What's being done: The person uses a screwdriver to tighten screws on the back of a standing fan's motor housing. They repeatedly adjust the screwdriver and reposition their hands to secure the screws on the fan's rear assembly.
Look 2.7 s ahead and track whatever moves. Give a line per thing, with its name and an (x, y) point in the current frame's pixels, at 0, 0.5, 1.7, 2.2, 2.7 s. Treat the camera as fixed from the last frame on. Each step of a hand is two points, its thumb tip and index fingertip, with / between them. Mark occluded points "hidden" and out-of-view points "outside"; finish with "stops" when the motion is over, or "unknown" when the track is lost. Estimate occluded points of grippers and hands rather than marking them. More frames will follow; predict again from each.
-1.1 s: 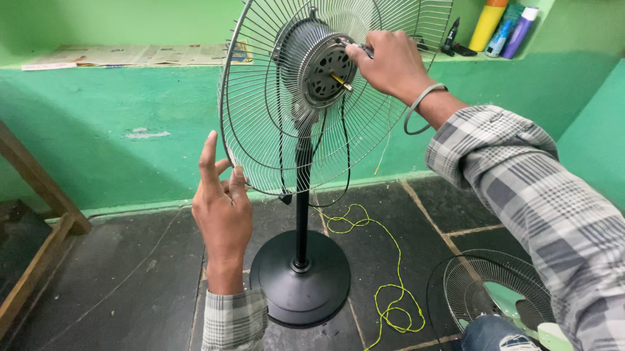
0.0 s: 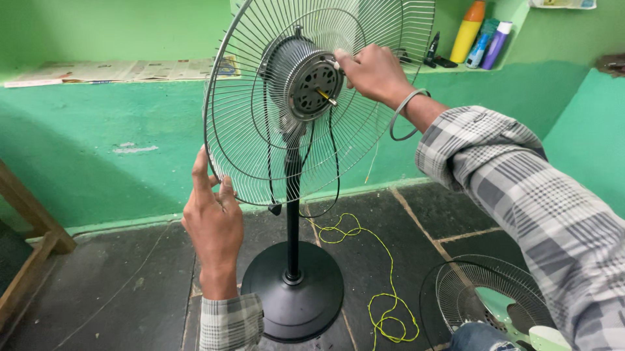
right hand: (337, 56)/(351, 82) (335, 65)/(352, 86) (334, 69)/(359, 77) (337, 68)/(363, 76) (341, 62)/(358, 80)

